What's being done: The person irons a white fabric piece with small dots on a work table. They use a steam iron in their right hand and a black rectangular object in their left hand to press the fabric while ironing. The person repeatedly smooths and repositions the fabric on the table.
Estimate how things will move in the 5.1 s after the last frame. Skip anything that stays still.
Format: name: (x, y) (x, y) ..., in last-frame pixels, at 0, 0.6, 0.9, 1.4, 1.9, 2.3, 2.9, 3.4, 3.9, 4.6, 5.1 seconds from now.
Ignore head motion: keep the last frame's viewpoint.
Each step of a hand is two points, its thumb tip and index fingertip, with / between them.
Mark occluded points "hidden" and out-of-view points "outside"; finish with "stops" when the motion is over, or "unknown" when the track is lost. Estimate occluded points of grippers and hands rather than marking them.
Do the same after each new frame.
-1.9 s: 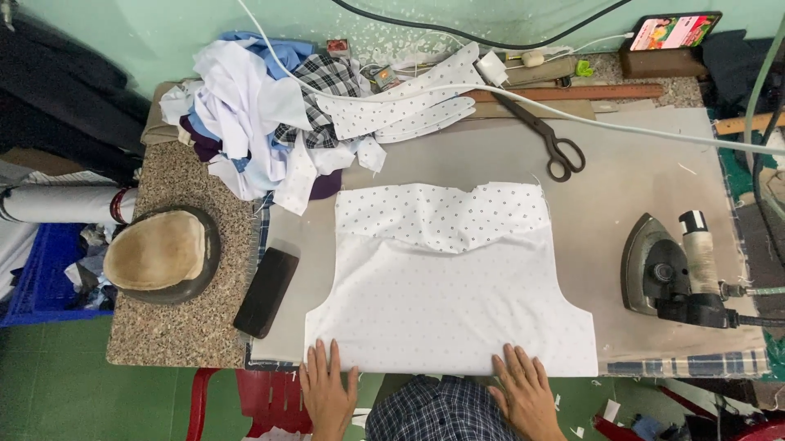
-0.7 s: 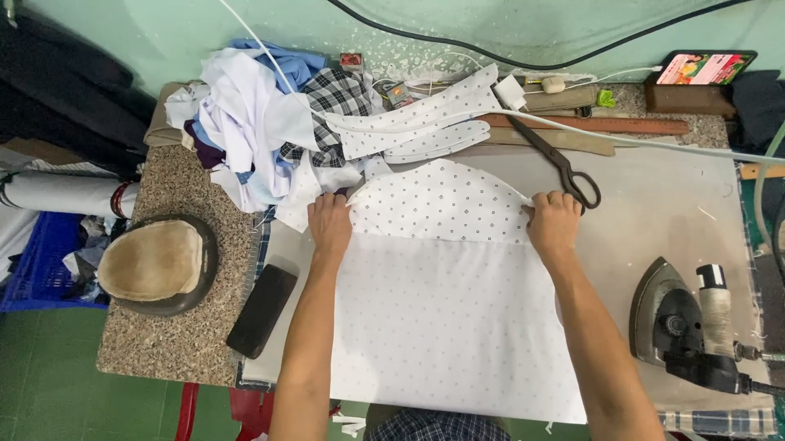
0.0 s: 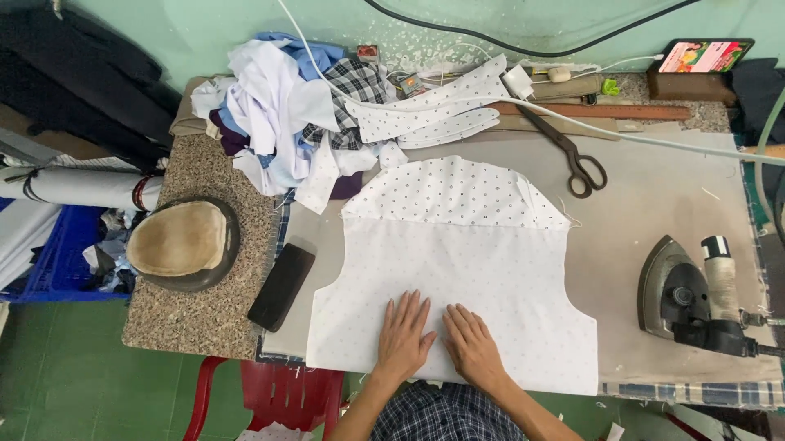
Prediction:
steam iron: (692, 298) (692, 298) (692, 298) (695, 298) (672, 302) (460, 336) (344, 293) (325, 248) (313, 231) (338, 241) (417, 272)
black rectangular block: (281, 287) (281, 287) (281, 287) (286, 284) (367, 348) (275, 337) (337, 355) (331, 309) (331, 310) (335, 319) (348, 274)
left hand: (435, 331)/(427, 298) (386, 330)/(373, 300) (325, 314)/(297, 290) (302, 301)/(275, 279) (379, 364)/(361, 337) (297, 350)/(275, 331) (328, 375)/(343, 353) (338, 327)/(341, 298) (346, 333)/(339, 297) (347, 335)/(342, 307) (360, 288)/(353, 262)
right hand: (445, 338)/(445, 313) (503, 331)/(516, 306) (611, 330)/(632, 316) (716, 315)/(724, 305) (674, 273)/(687, 273) (448, 330)/(462, 310) (317, 312)/(334, 286) (306, 269)/(324, 250) (294, 250)/(312, 230) (304, 231)/(328, 222) (391, 250)/(412, 257)

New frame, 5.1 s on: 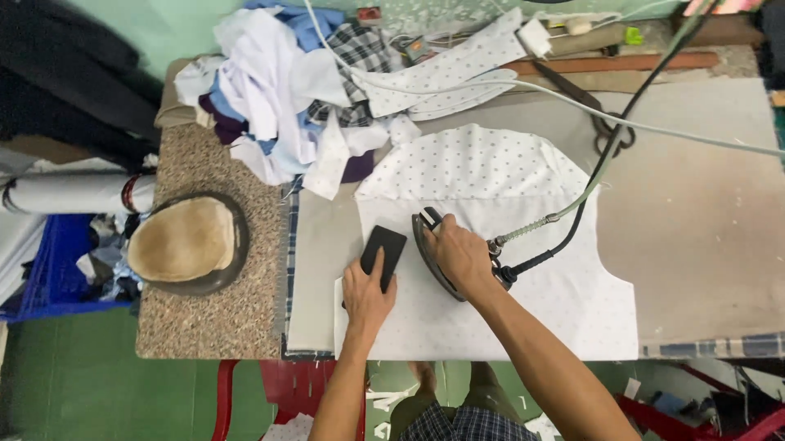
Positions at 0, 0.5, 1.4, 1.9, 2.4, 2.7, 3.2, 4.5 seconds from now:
steam iron: (454, 254) (554, 255) (419, 332) (352, 271) (405, 238) (480, 256) (611, 271) (559, 337)
black rectangular block: (378, 262) (388, 240) (317, 360) (350, 357) (361, 303) (384, 265) (401, 252) (406, 306)
left hand: (391, 275)/(382, 249) (396, 252)/(385, 230) (342, 368)/(316, 351) (379, 367)/(357, 342) (383, 311)/(368, 289) (398, 275)/(386, 251) (412, 263)/(401, 236) (417, 323)/(409, 294)
right hand: (424, 233)/(447, 238) (530, 228)/(552, 236) (390, 364)/(400, 332) (319, 280)/(331, 256) (372, 225)/(395, 221) (452, 235)/(473, 240) (591, 247)/(614, 254) (532, 328)/(552, 326)

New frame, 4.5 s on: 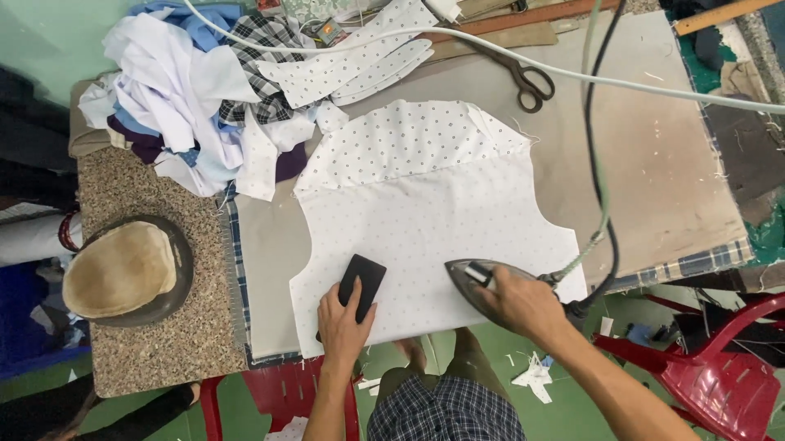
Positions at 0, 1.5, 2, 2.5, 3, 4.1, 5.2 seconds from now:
white dotted shirt back panel: (423, 223) (423, 223) (423, 223) (423, 223) (426, 227) (420, 262) (410, 251)
steam iron: (505, 292) (596, 168) (601, 177) (601, 177) (601, 177) (601, 177) (603, 185)
black rectangular block: (357, 290) (373, 277) (271, 309) (241, 296) stops
left hand: (374, 305)/(360, 279) (398, 284)/(386, 258) (290, 310)/(269, 291) (288, 280)/(267, 257) (356, 279)/(325, 258) (356, 258)/(336, 237) (398, 283)/(363, 265)
right hand: (479, 288)/(499, 282) (619, 203)/(630, 159) (471, 282)/(477, 248) (457, 290)/(461, 256) (455, 289)/(456, 254) (465, 228)/(468, 202) (586, 171)/(603, 159)

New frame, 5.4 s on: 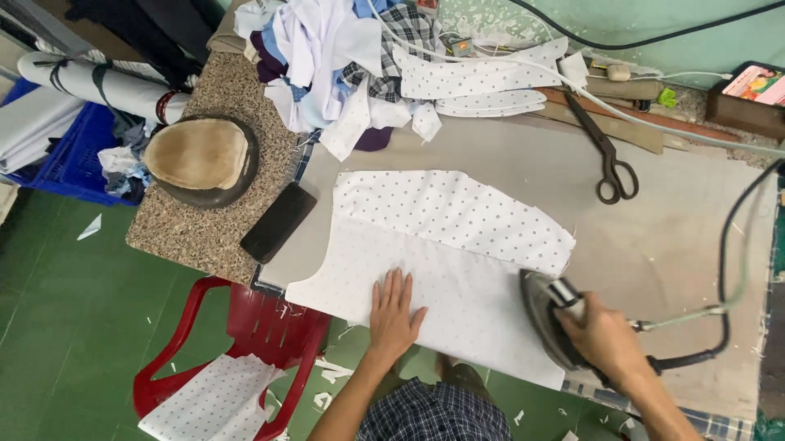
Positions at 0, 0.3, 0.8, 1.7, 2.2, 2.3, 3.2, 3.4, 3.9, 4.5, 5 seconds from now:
steam iron: (570, 321) (458, 336) (346, 278) (344, 269) (352, 284) (352, 295) (319, 263) (321, 263) (327, 259) (307, 244) (313, 243)
black rectangular block: (278, 223) (278, 223) (278, 223) (278, 223) (278, 223) (278, 223) (258, 335) (314, 338) (337, 321) (326, 303) (328, 304)
left hand: (424, 307)/(407, 273) (362, 294)/(346, 266) (295, 274)/(279, 256) (295, 275)/(280, 256) (295, 277)/(281, 258) (296, 276)/(281, 258) (258, 341)/(257, 326) (327, 359)/(302, 332) (342, 332)/(348, 308) (338, 319)/(338, 292) (344, 320)/(340, 294)
right hand: (561, 314)/(578, 313) (446, 334)/(451, 325) (340, 281)/(349, 260) (366, 283)/(349, 251) (329, 274)/(347, 256) (329, 287)/(349, 267) (299, 276)/(317, 257) (298, 272)/(315, 257) (300, 270)/(319, 251) (284, 253)/(303, 238) (286, 244)/(306, 231)

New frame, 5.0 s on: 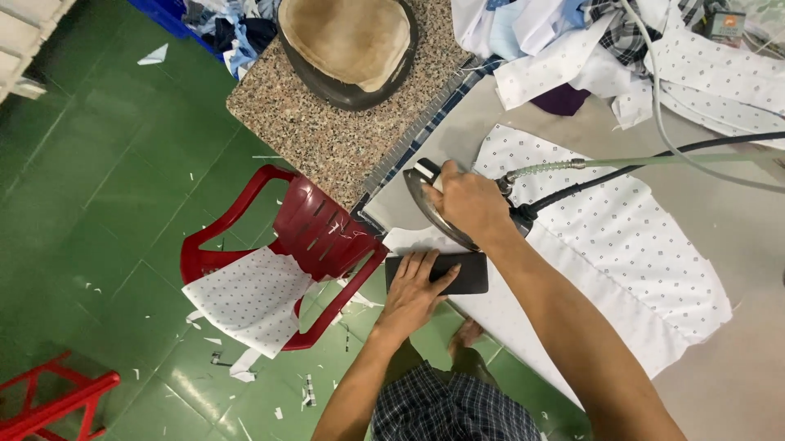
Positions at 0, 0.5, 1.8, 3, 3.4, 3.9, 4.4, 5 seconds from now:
steam iron: (460, 206) (501, 228) (609, 349) (461, 205) (458, 200) (541, 262) (632, 370) (679, 406)
black rectangular block: (437, 273) (445, 286) (466, 216) (418, 276) (420, 272) (450, 236) (540, 263) (558, 273)
left hand: (445, 295)/(457, 269) (451, 303)/(453, 275) (475, 235)/(465, 203) (431, 294)/(423, 262) (432, 288)/(429, 262) (452, 259)/(461, 229) (529, 284)/(554, 256) (548, 296)/(572, 268)
right hand: (425, 192)/(451, 186) (476, 205)/(500, 208) (596, 336)/(611, 340) (424, 197)/(450, 185) (425, 191)/(451, 183) (527, 235)/(546, 244) (635, 344)/(645, 360) (694, 386)/(706, 401)

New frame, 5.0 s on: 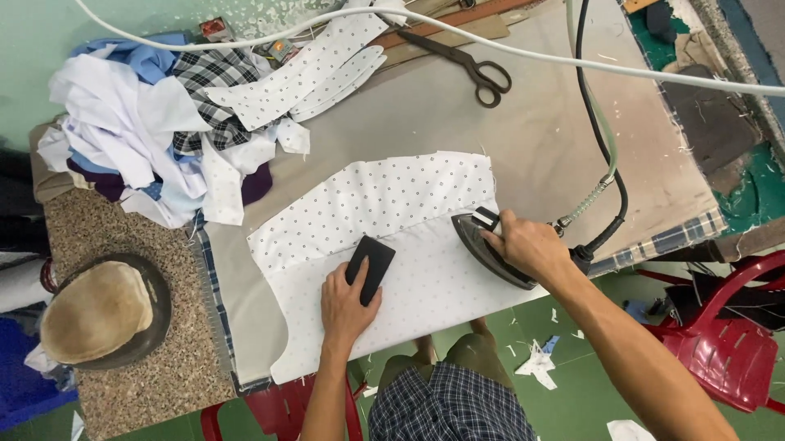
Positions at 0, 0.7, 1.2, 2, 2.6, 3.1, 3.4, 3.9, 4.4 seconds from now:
white dotted shirt back panel: (399, 260) (399, 260) (399, 260) (399, 260) (390, 259) (391, 279) stops
steam iron: (508, 250) (547, 222) (575, 155) (577, 163) stops
black rectangular block: (364, 272) (430, 286) (453, 265) (230, 342) (214, 340) stops
left hand: (379, 289)/(367, 259) (446, 304)/(443, 272) (473, 282)/(469, 253) (250, 348)/(224, 331) (344, 301)/(308, 285) (347, 325)/(313, 309) (331, 310)/(299, 292) (362, 307)/(324, 292) (427, 306)/(387, 288)
right hand: (486, 238)/(508, 233) (526, 219)/(544, 203) (578, 156)/(596, 131) (461, 288)/(467, 254) (438, 276)/(438, 244) (444, 302)/(442, 271) (445, 293)/(439, 261) (577, 196)/(615, 153) (562, 138)/(570, 139)

